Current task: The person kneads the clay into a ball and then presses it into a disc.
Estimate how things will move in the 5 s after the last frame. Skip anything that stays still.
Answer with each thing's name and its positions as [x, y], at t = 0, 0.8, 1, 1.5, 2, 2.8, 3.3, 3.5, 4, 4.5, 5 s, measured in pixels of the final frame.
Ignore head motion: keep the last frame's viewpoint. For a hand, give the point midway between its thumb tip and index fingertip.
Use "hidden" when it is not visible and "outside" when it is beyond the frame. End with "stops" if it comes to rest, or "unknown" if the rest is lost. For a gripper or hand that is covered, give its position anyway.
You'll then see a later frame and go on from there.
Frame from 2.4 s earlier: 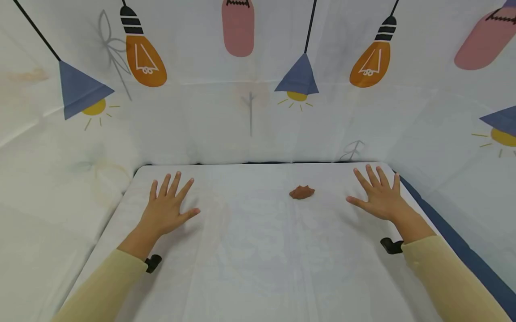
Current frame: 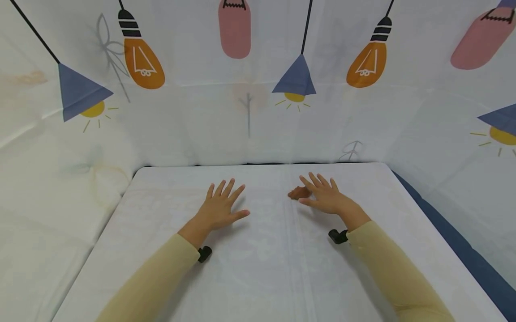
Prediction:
brown lump of clay: [299, 193] [299, 193] [296, 193] [294, 185] [289, 176] [265, 184] [257, 187] [255, 189] [256, 194] [260, 200] [257, 199]
right hand: [303, 189] [296, 191] [295, 196] [294, 187] [288, 178] [264, 185] [255, 190] [252, 190] [271, 164] [267, 161] [260, 170]

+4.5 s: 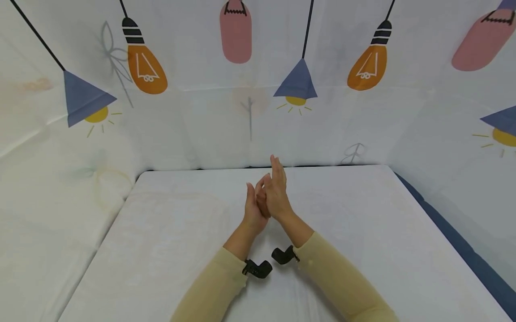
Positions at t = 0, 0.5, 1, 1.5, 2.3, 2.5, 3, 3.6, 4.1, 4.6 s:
left hand: [259, 178] [250, 174] [259, 174] [262, 174] [257, 170] [257, 170] [263, 175] [264, 175] [256, 170] [248, 166]
right hand: [269, 165] [263, 173] [274, 165] [274, 160] [267, 169] [268, 168] [272, 165] [276, 158] [264, 168] [260, 173]

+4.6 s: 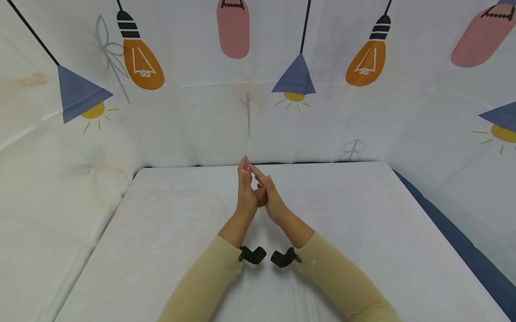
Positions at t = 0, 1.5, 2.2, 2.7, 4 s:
left hand: [245, 163] [256, 167] [258, 171] [265, 177] [250, 171]
right hand: [258, 169] [265, 167] [272, 163] [277, 156] [258, 173]

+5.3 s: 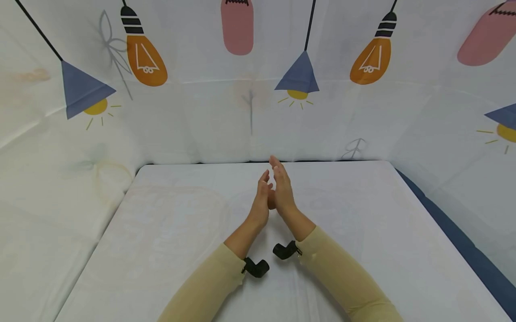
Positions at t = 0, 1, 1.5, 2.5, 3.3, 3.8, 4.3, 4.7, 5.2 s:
left hand: [266, 175] [253, 170] [266, 175] [258, 171] [259, 172] [266, 175] [262, 172] [252, 169] [259, 173]
right hand: [273, 162] [265, 168] [276, 161] [267, 169] [273, 164] [279, 160] [266, 168] [258, 173] [266, 168]

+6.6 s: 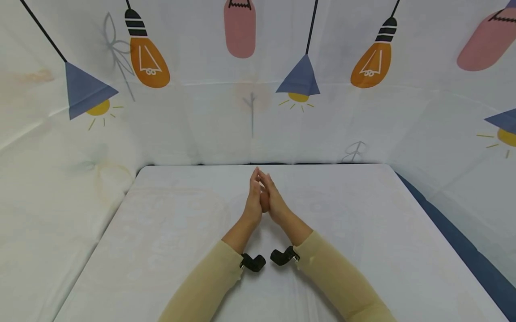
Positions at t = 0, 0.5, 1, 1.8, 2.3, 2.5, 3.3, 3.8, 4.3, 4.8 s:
brown lump of clay: [264, 201] [264, 201] [272, 201] [275, 197] [268, 201] [266, 201] [271, 201] [274, 200] [269, 203] [263, 206]
left hand: [256, 174] [254, 173] [265, 178] [268, 177] [262, 173] [259, 172] [266, 180] [268, 180] [262, 178] [252, 175]
right hand: [262, 172] [265, 172] [277, 164] [279, 166] [268, 173] [265, 175] [276, 164] [276, 164] [268, 174] [260, 181]

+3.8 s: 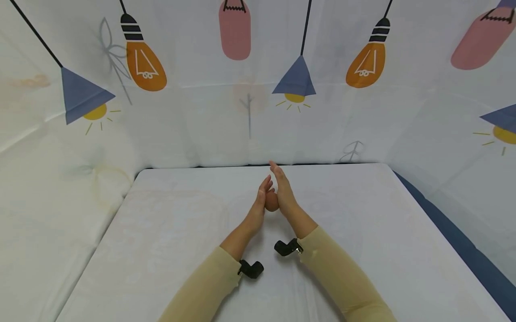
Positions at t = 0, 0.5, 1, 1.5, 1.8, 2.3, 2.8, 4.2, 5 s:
brown lump of clay: [272, 201] [268, 204] [261, 207] [269, 206] [271, 206] [270, 204] [267, 205] [271, 204] [266, 203]
left hand: [266, 182] [260, 179] [250, 176] unknown
right hand: [273, 165] [266, 175] [258, 182] [271, 171] [274, 169] [275, 168] [268, 176] [277, 163] [265, 174]

